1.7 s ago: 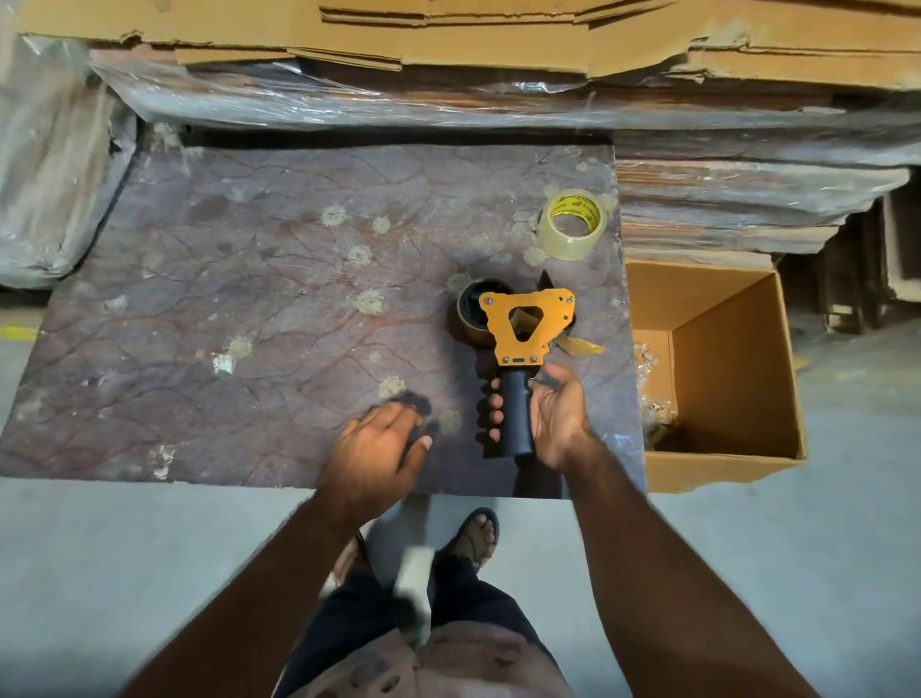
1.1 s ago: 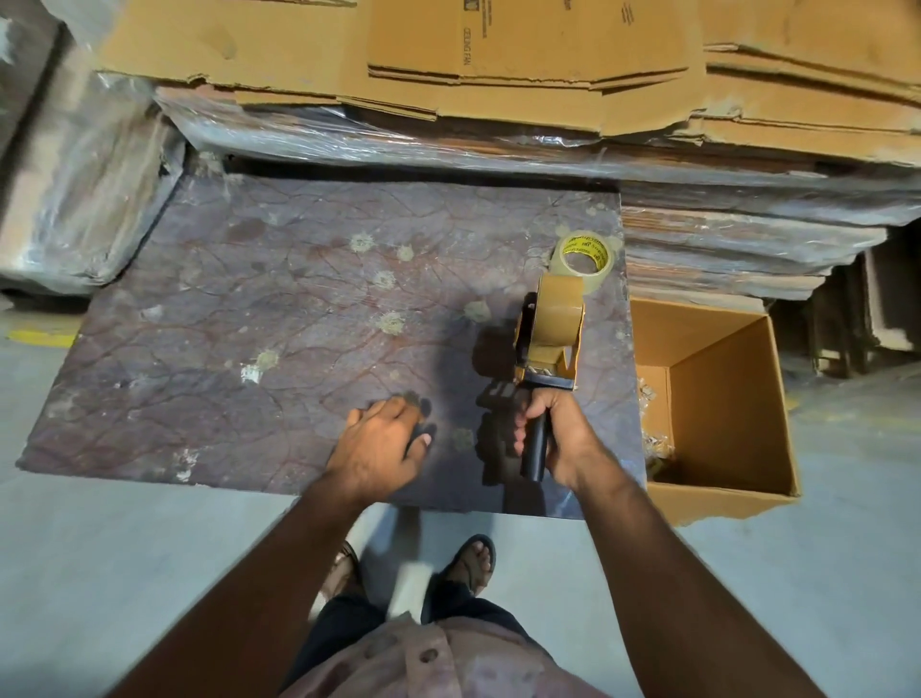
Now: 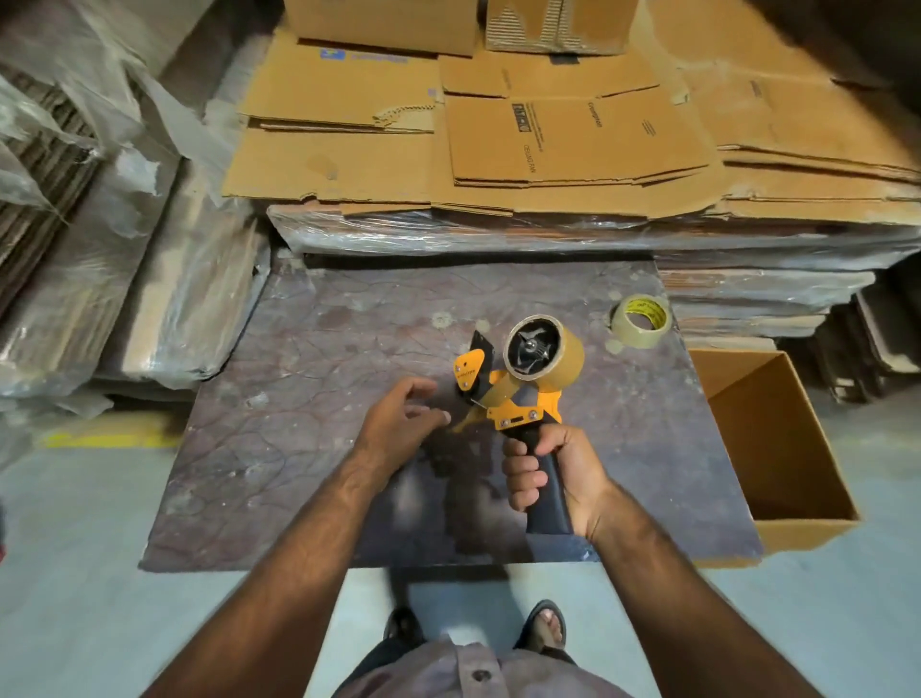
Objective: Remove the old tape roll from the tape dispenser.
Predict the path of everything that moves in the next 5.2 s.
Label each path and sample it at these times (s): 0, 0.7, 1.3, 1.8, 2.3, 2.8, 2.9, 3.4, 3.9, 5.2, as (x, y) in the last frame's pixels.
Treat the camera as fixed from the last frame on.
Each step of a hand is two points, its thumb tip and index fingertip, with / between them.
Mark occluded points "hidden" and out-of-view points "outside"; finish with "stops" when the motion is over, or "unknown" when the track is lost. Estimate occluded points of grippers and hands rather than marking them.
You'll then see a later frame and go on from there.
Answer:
orange and black tape dispenser: (527, 413) (546, 452) (535, 435) (562, 443) (558, 418) (568, 414) (571, 416) (561, 468) (538, 469) (540, 472)
brown tape roll: (544, 353) (584, 397) (549, 387) (573, 393) (571, 368) (589, 369) (590, 370) (581, 426) (555, 424) (554, 408)
left hand: (452, 416)/(441, 391) (467, 406)/(462, 408) (459, 425)/(454, 423) (493, 427)/(488, 408) (528, 416)/(522, 389) (539, 413)/(520, 412) (546, 418)/(524, 421) (509, 486)/(505, 449) (478, 453)/(476, 456) (541, 396)/(517, 401)
right hand: (528, 458)/(517, 453) (530, 494)/(525, 497) (516, 476)/(522, 485) (540, 487)/(547, 494) (542, 457)/(543, 466) (547, 453)/(547, 462) (549, 453)/(549, 461) (536, 506)/(538, 513) (522, 499)/(521, 503) (537, 505)/(542, 514)

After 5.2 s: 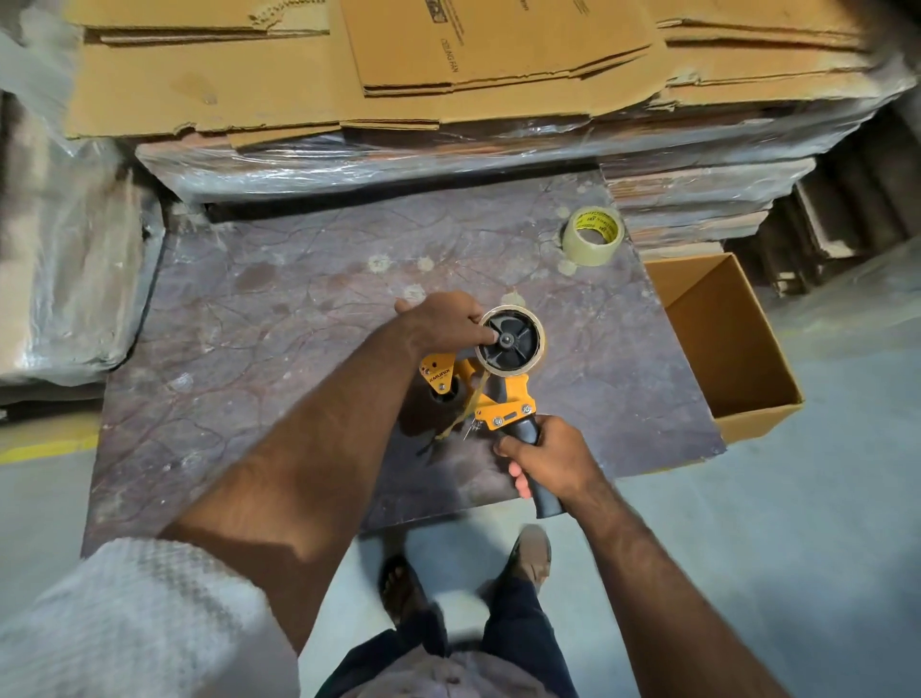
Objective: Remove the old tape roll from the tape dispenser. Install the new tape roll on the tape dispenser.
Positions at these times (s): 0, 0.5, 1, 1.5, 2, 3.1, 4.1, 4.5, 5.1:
brown tape roll: (509, 341) (505, 352) (511, 357) (508, 347) (512, 357) (510, 363) (542, 294) (536, 260) (508, 254)
left hand: (494, 331)/(469, 340) (490, 341)/(470, 336) (458, 365)/(459, 351) (486, 345)/(481, 330) (498, 349)/(485, 349) (490, 348)/(481, 335) (496, 247)/(512, 275) (511, 227)/(536, 246) (527, 271)/(512, 267)
right hand: (503, 445)/(509, 453) (498, 451)/(500, 461) (484, 438)/(485, 447) (525, 369)/(543, 372) (520, 360)/(528, 357) (529, 359)/(539, 341) (526, 305)/(544, 284) (516, 260)/(543, 247) (534, 263)/(553, 237)

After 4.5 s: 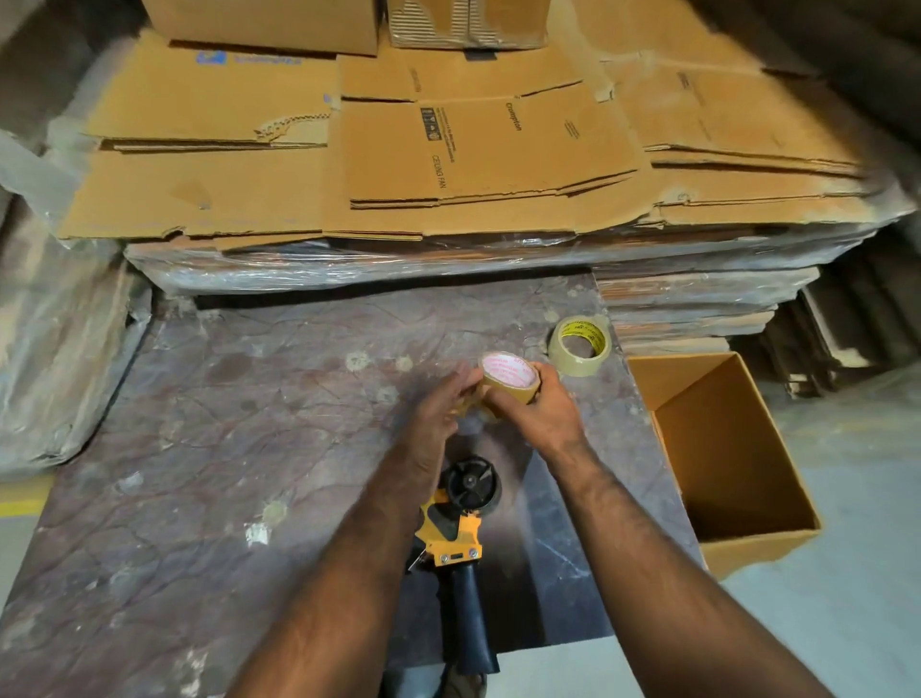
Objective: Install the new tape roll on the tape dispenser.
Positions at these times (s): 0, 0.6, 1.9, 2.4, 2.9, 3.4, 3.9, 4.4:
brown tape roll: (508, 383) (489, 360) stops
clear tape roll with yellow core: (578, 345) (578, 345) (409, 425) (394, 447) (394, 449) (451, 465) (470, 509) (471, 462)
left hand: (469, 367)/(499, 382) (490, 407)/(482, 390) (319, 458)/(325, 406) (284, 474)/(284, 457) (296, 461)/(288, 458) (362, 465)/(371, 454) (419, 525)/(400, 523) (428, 504)/(427, 503)
right hand: (482, 390)/(517, 369) (512, 378)/(535, 350) (333, 501)/(368, 413) (289, 544)/(324, 439) (296, 557)/(324, 431) (406, 560)/(400, 457) (449, 593)/(472, 462) (457, 526)/(473, 424)

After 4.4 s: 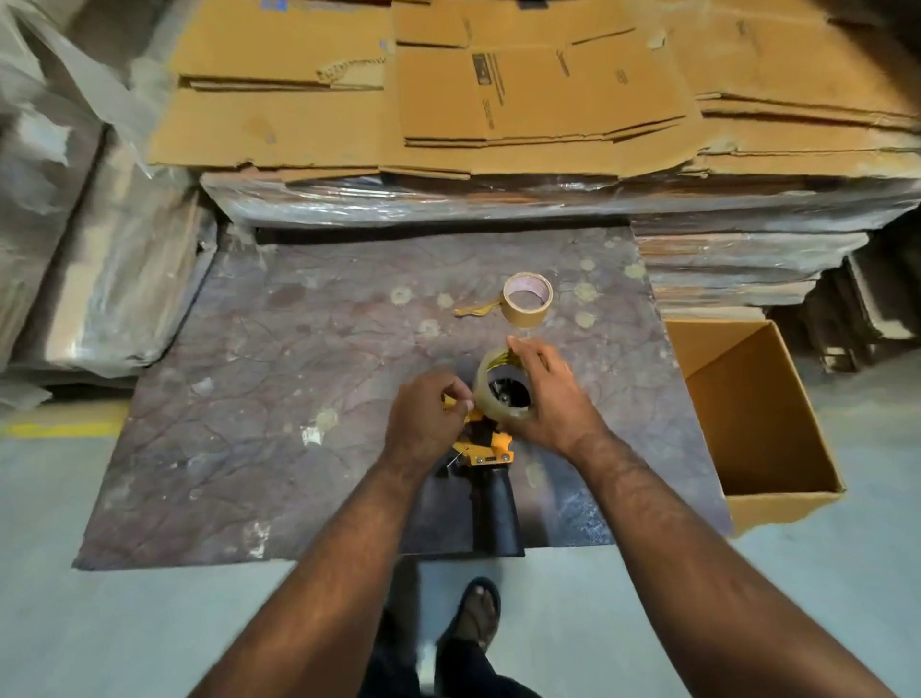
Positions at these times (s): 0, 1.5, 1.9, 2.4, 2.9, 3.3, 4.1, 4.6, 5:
left hand: (469, 406)/(469, 404) (476, 410)/(483, 375) (495, 407)/(482, 372) (498, 418)/(486, 380) (490, 413)/(479, 378) (487, 424)/(480, 376) (480, 423)/(463, 389) (464, 428)/(458, 432) (457, 427)/(450, 431)
right hand: (494, 427)/(512, 341) (499, 425)/(521, 350) (513, 412)/(537, 357) (508, 417)/(531, 361) (502, 416)/(526, 364) (509, 426)/(541, 373) (481, 474)/(534, 416) (474, 469)/(535, 420) (481, 455)/(503, 442)

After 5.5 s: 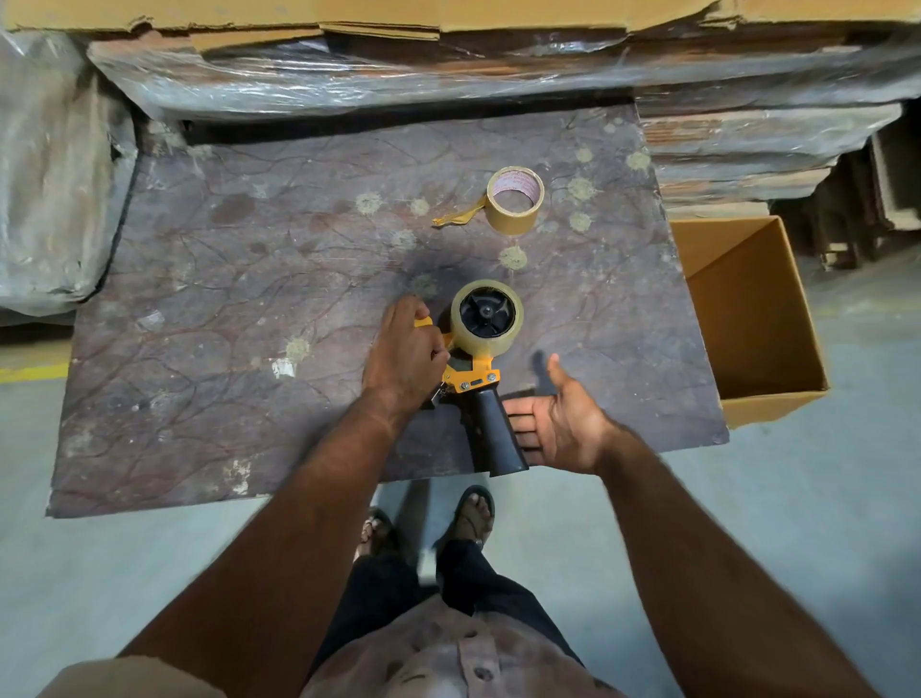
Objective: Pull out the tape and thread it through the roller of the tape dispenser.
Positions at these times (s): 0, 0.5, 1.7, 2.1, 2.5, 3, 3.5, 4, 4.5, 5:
orange and black tape dispenser: (471, 379) (474, 380) (419, 278) (428, 311) (478, 337) (610, 314) (706, 283) (653, 251) (583, 253) (546, 240)
clear tape roll with yellow core: (486, 317) (488, 320) (466, 169) (497, 204) (563, 235) (681, 216) (763, 196) (696, 146) (613, 139) (580, 99)
left hand: (442, 347)/(439, 358) (448, 350)/(441, 350) (338, 249)/(326, 243) (348, 271)/(345, 250) (435, 295)/(408, 274) (505, 267)/(508, 260) (539, 239)/(546, 238) (453, 141)/(457, 143) (396, 71)/(395, 86) (368, 47)/(360, 7)
right hand: (552, 353)/(491, 422) (522, 355)/(469, 415) (388, 337)/(406, 348) (393, 361)/(413, 379) (431, 380)/(449, 402) (545, 347)/(570, 379) (614, 309)/(655, 344) (567, 292)/(615, 328) (504, 309)/(558, 334) (460, 318)/(518, 335)

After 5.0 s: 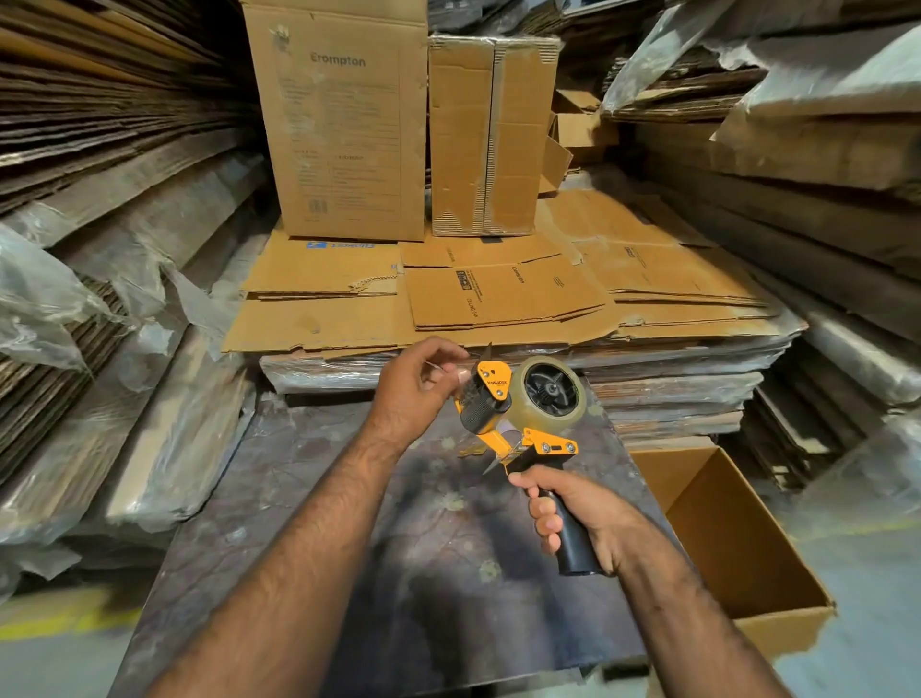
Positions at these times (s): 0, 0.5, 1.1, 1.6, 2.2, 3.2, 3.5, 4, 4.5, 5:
orange and black tape dispenser: (543, 445) (525, 457) (518, 455) (526, 472) (535, 463) (550, 495) (569, 496) (597, 504) (623, 506) (625, 519)
clear tape roll with yellow core: (547, 393) (529, 405) (525, 405) (532, 416) (485, 426) (504, 456) (568, 433) (617, 446) (635, 445) (633, 455)
left hand: (463, 377)/(462, 365) (447, 389)/(447, 386) (484, 473)/(451, 389) (456, 435)/(464, 409) (413, 415)/(430, 413) (426, 423)/(446, 431) (461, 438)/(475, 452) (503, 444)/(517, 468) (534, 444)/(553, 505) (552, 483)/(556, 500)
right hand: (507, 485)/(536, 492) (489, 499)/(518, 507) (483, 493)/(508, 504) (497, 512)/(521, 523) (542, 497)/(552, 475) (545, 519)/(563, 524) (551, 537)/(571, 540) (577, 535)/(599, 549) (601, 534)/(629, 547) (602, 548)/(642, 559)

